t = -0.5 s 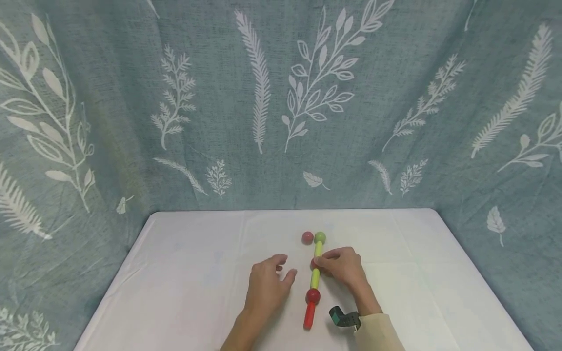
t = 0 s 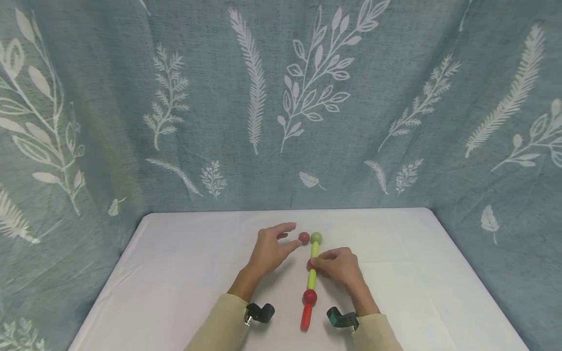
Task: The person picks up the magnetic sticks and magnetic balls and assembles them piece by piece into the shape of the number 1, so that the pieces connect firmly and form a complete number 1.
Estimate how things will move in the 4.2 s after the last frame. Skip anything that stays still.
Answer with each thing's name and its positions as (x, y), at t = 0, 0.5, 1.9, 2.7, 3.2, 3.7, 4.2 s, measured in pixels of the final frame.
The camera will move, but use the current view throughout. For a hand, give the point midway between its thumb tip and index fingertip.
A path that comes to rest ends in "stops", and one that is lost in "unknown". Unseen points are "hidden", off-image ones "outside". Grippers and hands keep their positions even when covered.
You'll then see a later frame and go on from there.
red magnetic ball: (304, 238) (304, 238) (289, 282) (299, 337) stops
left hand: (287, 233) (292, 233) (282, 279) (292, 333) stops
right hand: (301, 260) (300, 259) (297, 259) (297, 259) (297, 258) (304, 265) (294, 288)

